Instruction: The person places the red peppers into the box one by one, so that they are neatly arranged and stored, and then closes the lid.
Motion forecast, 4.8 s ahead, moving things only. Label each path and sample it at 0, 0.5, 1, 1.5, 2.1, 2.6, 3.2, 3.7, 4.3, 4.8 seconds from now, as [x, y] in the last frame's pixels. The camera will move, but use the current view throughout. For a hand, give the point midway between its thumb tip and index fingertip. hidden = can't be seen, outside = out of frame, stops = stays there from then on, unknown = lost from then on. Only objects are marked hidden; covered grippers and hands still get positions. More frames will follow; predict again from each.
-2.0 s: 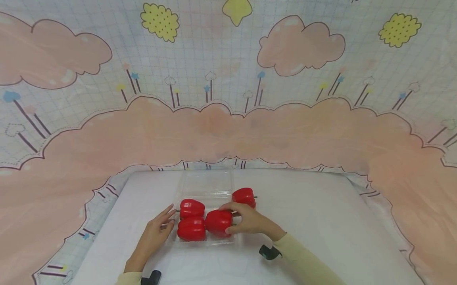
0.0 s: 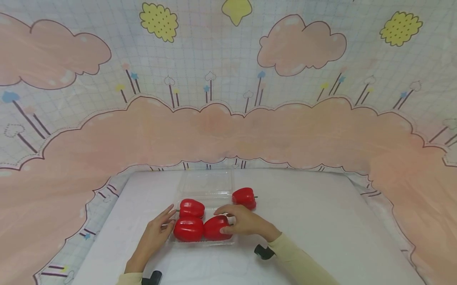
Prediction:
right hand: [213, 224] [218, 217] [224, 211] [235, 201] [242, 195] [247, 193] [245, 196] [245, 198] [248, 195] [249, 193]

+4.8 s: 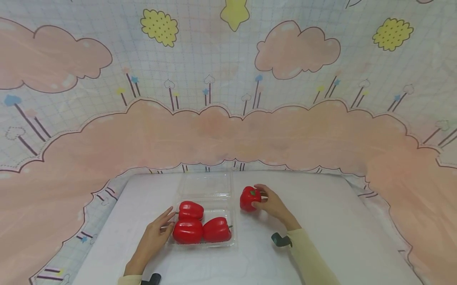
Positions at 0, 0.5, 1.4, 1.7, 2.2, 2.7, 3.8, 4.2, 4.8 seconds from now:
red bell pepper: [250, 199] [251, 197] [250, 195] [248, 193] [240, 192] [234, 194] [218, 200] stops
right hand: [248, 195] [249, 193] [246, 190] [244, 188] [237, 187] [231, 189] [215, 196] [213, 197] [211, 200]

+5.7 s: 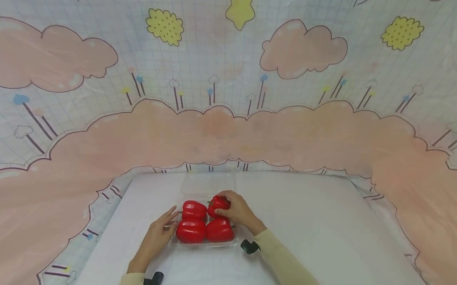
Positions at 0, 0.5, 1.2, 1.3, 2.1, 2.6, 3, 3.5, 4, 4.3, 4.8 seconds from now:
right hand: [212, 204] [211, 205] [211, 206] [212, 206] [212, 206] [213, 205] [217, 199] [223, 189] [231, 181] stops

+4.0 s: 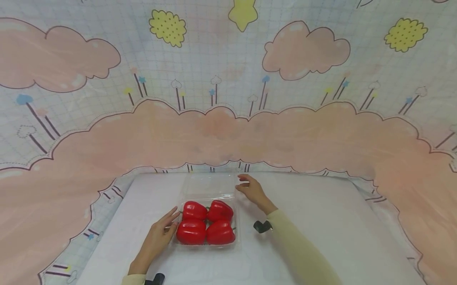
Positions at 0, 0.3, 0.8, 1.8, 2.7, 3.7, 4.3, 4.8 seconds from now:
left hand: [175, 217] [175, 217] [175, 217] [175, 218] [174, 215] [162, 166] [174, 155] [172, 158]

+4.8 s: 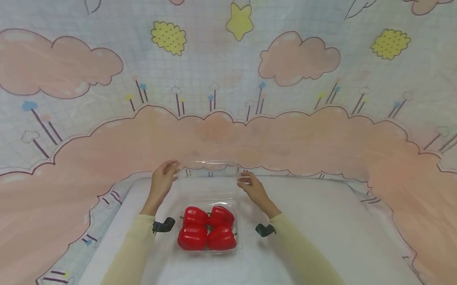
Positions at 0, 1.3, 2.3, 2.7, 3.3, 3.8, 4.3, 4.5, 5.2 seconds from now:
clear plastic hinged box: [208, 219] [207, 221] [209, 218] [209, 214] [211, 209] stops
left hand: [172, 162] [165, 188] [168, 195] [171, 198] [175, 203] [175, 207] [175, 212] [175, 214] [175, 219]
right hand: [234, 178] [232, 185] [233, 192] [234, 194] [235, 199] [234, 203] [235, 208] [236, 210] [234, 215]

